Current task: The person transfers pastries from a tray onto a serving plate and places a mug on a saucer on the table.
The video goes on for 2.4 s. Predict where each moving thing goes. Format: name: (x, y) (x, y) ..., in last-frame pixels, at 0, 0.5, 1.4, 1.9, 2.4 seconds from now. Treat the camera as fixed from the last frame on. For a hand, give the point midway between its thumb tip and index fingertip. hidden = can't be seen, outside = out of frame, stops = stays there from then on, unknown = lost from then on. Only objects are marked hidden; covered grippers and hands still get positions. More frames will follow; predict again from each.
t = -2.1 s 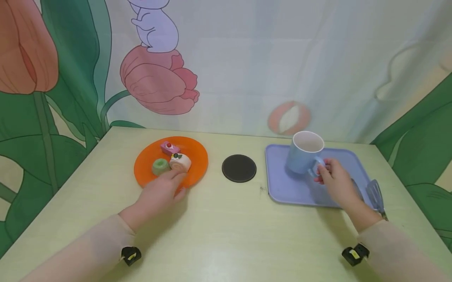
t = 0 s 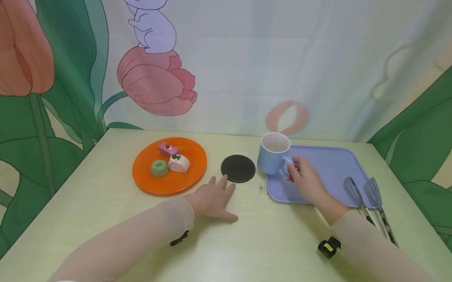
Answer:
light blue mug: (273, 154) (260, 154) (242, 156) stops
right hand: (284, 162) (271, 162) (254, 163) (253, 166) (251, 165)

